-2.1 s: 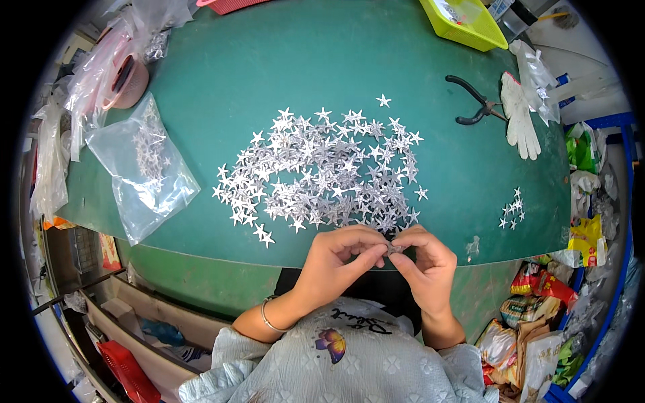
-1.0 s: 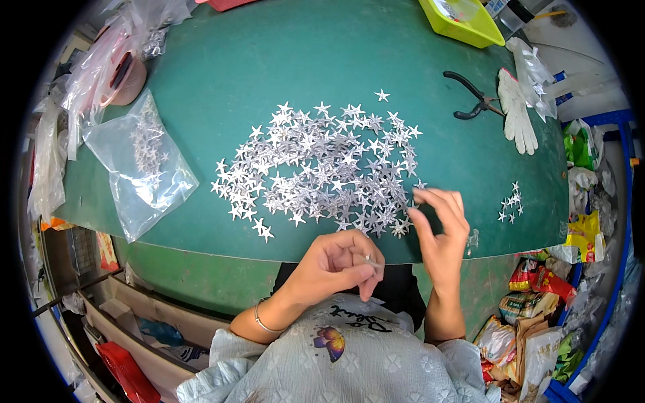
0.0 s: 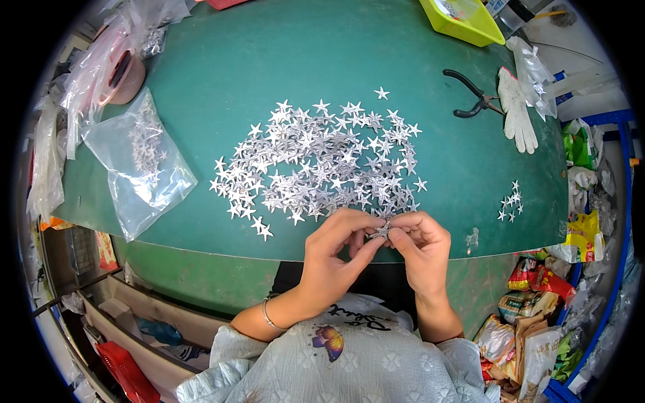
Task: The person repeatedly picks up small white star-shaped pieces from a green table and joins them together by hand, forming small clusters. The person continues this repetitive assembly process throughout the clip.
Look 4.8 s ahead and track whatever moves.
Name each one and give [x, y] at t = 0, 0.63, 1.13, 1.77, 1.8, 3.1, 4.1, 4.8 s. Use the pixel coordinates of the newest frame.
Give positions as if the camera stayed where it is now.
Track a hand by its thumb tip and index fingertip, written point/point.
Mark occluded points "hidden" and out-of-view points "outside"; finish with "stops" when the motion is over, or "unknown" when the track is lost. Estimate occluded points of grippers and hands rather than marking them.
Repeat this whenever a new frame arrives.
white star piece: hidden [396, 210] [377, 234] [369, 265] [367, 265] hidden hidden hidden
white star piece: hidden hidden hidden [401, 203] [400, 202] [388, 252] [352, 254] hidden
handful of white stars: hidden hidden hidden hidden hidden [353, 245] [351, 255] [349, 232]
left hand: [377, 241]/[379, 220] [348, 212]/[370, 218] [359, 223]/[379, 247] [365, 248]/[382, 264] [363, 246]/[381, 261] [377, 259]/[378, 245] [343, 238]/[350, 253] [370, 224]/[381, 224]
right hand: [390, 232]/[390, 223] [397, 215]/[399, 206] [385, 237]/[383, 224] [405, 206]/[408, 194] [405, 207]/[407, 194] [389, 257]/[395, 235] [400, 201]/[406, 190] [418, 205]/[420, 202]

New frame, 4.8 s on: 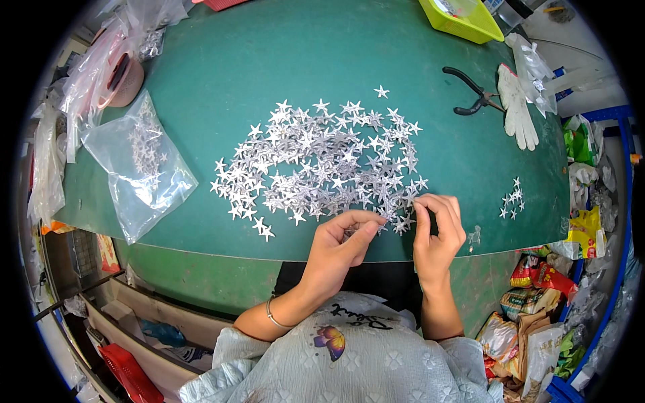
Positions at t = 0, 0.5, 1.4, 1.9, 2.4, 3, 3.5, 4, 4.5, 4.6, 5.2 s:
white star piece: [410, 204] [390, 234] hidden hidden hidden hidden hidden hidden hidden hidden hidden
white star piece: hidden [412, 188] [412, 188] [412, 188] [418, 184] [396, 232] [393, 239] [385, 249] hidden hidden hidden
white star piece: [421, 182] [421, 182] [421, 182] [421, 182] [421, 182] [421, 182] [421, 182] [421, 182] [425, 187] [429, 193] [401, 242]
handful of white stars: [351, 232] [349, 242] [352, 253] [352, 259] [351, 260] [351, 244] [350, 251] [353, 256] [356, 261] [360, 264] [357, 251]
left hand: [372, 223]/[383, 223] [385, 249]/[387, 225] [359, 225]/[372, 245] [365, 229]/[386, 231] [365, 231]/[384, 233] [390, 251]/[387, 220] [391, 256]/[387, 226] [376, 240]/[382, 251] [368, 228]/[375, 258] [372, 229]/[384, 252] [397, 259]/[397, 232]
right hand: [419, 203]/[421, 200] [400, 235]/[400, 230] [419, 194]/[422, 186] [416, 198]/[423, 185] [423, 188]/[428, 185] [406, 221]/[407, 224] [407, 235]/[396, 234] [393, 251]/[394, 251] [432, 197]/[435, 189] [433, 200]/[434, 195] [408, 238]/[404, 241]

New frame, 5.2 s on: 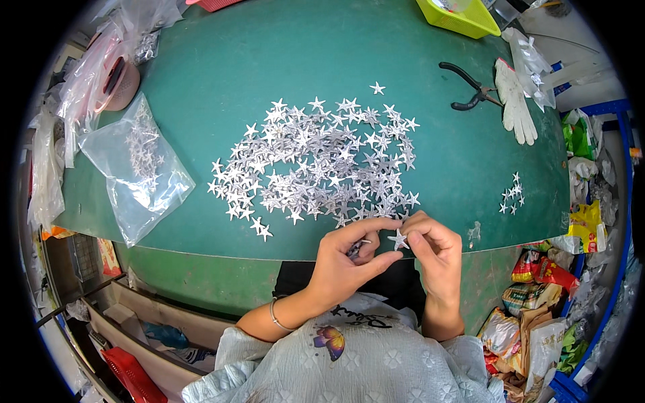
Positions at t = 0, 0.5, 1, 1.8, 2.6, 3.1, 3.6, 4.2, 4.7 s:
white star piece: [413, 198] [413, 198] [414, 218] [394, 243] hidden hidden hidden hidden hidden
white star piece: hidden hidden hidden hidden hidden [414, 225] [400, 252] stops
handful of white stars: [356, 249] [354, 256] [354, 253] [355, 249] [349, 263] [353, 245] [358, 249] [350, 256] [357, 249]
left hand: [397, 256]/[396, 229] [364, 233]/[370, 247] [368, 229]/[375, 227] [393, 257]/[393, 233] [360, 237]/[366, 250] [382, 245]/[387, 231] [387, 254]/[390, 245] [384, 257]/[387, 248] [382, 249]/[387, 250]
right hand: [407, 235]/[403, 239] [422, 213]/[428, 198] [416, 222]/[418, 221] [403, 247]/[408, 239] [423, 225]/[429, 212] [419, 231]/[424, 229] [406, 249]/[412, 241] [403, 258]/[404, 244] [399, 253]/[405, 246]

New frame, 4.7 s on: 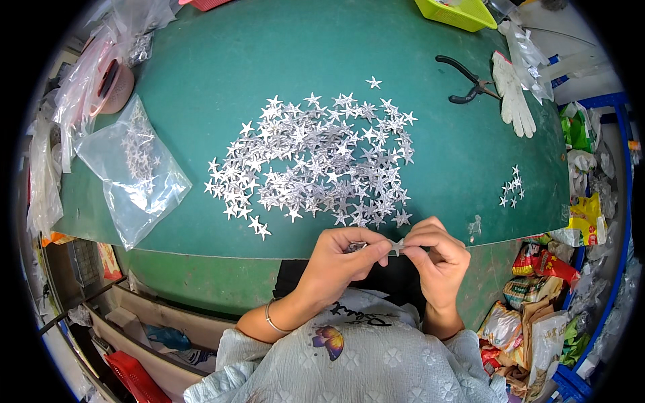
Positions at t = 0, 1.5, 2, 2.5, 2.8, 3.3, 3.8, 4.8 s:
white star piece: hidden [402, 231] [398, 250] [398, 253] [395, 255] [361, 253] hidden hidden
white star piece: [402, 218] [402, 218] [402, 218] [402, 218] [402, 218] [402, 218] [395, 255] [388, 257]
handful of white stars: [357, 246] [352, 243] [351, 251] [352, 253] [355, 253] [345, 264] [356, 247] [359, 253]
left hand: [382, 245]/[388, 246] [384, 248]/[385, 231] [388, 259]/[387, 241] [388, 260]/[388, 241] [390, 262]/[390, 243] [349, 236]/[355, 248] [379, 247]/[387, 239] [388, 256]/[389, 241]
right hand: [399, 248]/[405, 242] [408, 242]/[411, 232] [400, 267]/[399, 257] [400, 256]/[409, 253] [398, 257]/[409, 251] [408, 239]/[413, 222] [400, 258]/[402, 250] [391, 258]/[399, 249]

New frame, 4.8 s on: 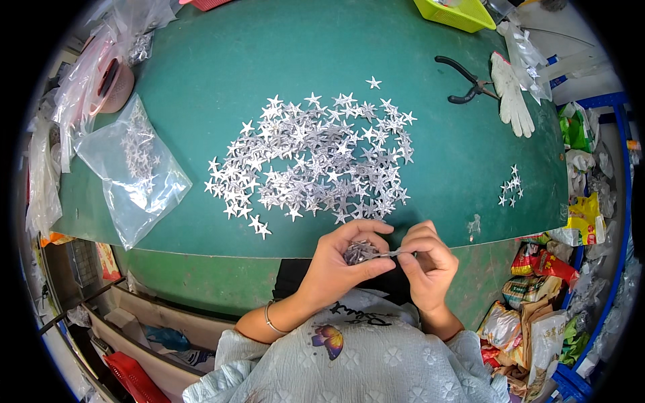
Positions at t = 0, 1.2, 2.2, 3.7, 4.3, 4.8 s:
white star piece: hidden [399, 238] [385, 259] hidden hidden hidden
white star piece: hidden hidden hidden [384, 246] [358, 260] hidden
handful of white stars: [360, 252] [349, 240] [352, 255] [348, 250] [351, 264] [349, 257]
left hand: [388, 254]/[389, 240] [370, 235]/[382, 229] [375, 254]/[378, 265] [381, 258]/[381, 236] [361, 245]/[364, 253] [360, 230]/[374, 232]
right hand: [391, 256]/[400, 248] [404, 242]/[406, 232] [395, 242]/[397, 235] [392, 248]/[397, 240] [392, 223]/[398, 199] [409, 207]/[412, 202]

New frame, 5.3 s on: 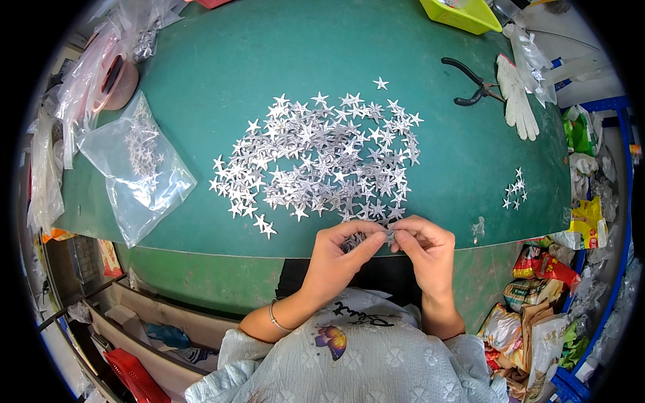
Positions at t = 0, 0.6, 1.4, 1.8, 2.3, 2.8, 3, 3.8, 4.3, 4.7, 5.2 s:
white star piece: hidden [397, 236] [390, 239] [386, 243] [365, 243] hidden hidden hidden hidden hidden hidden
white star piece: hidden hidden hidden hidden hidden [406, 214] [379, 231] hidden hidden hidden hidden
handful of white stars: [354, 242] [346, 232] [351, 247] [352, 240] [349, 256] [349, 257] [344, 240] hidden hidden hidden [458, 216]
left hand: [378, 237]/[381, 232] [367, 222]/[375, 228] [384, 246]/[385, 227] [376, 241]/[378, 240] [356, 228]/[364, 234] [359, 234]/[372, 232] [367, 237]/[369, 225] [455, 238]/[449, 224] [484, 235]/[475, 223] [486, 217]/[480, 206] [458, 218]/[466, 204]
right hand: [396, 234]/[393, 224] [406, 236]/[406, 222] [399, 241]/[402, 236] [390, 249]/[391, 245] [402, 188]/[404, 174] [399, 224]/[395, 211] [391, 236]/[384, 221] [471, 255]/[472, 257] [489, 242]/[488, 243] [505, 242]/[500, 242] [502, 239]/[506, 237]

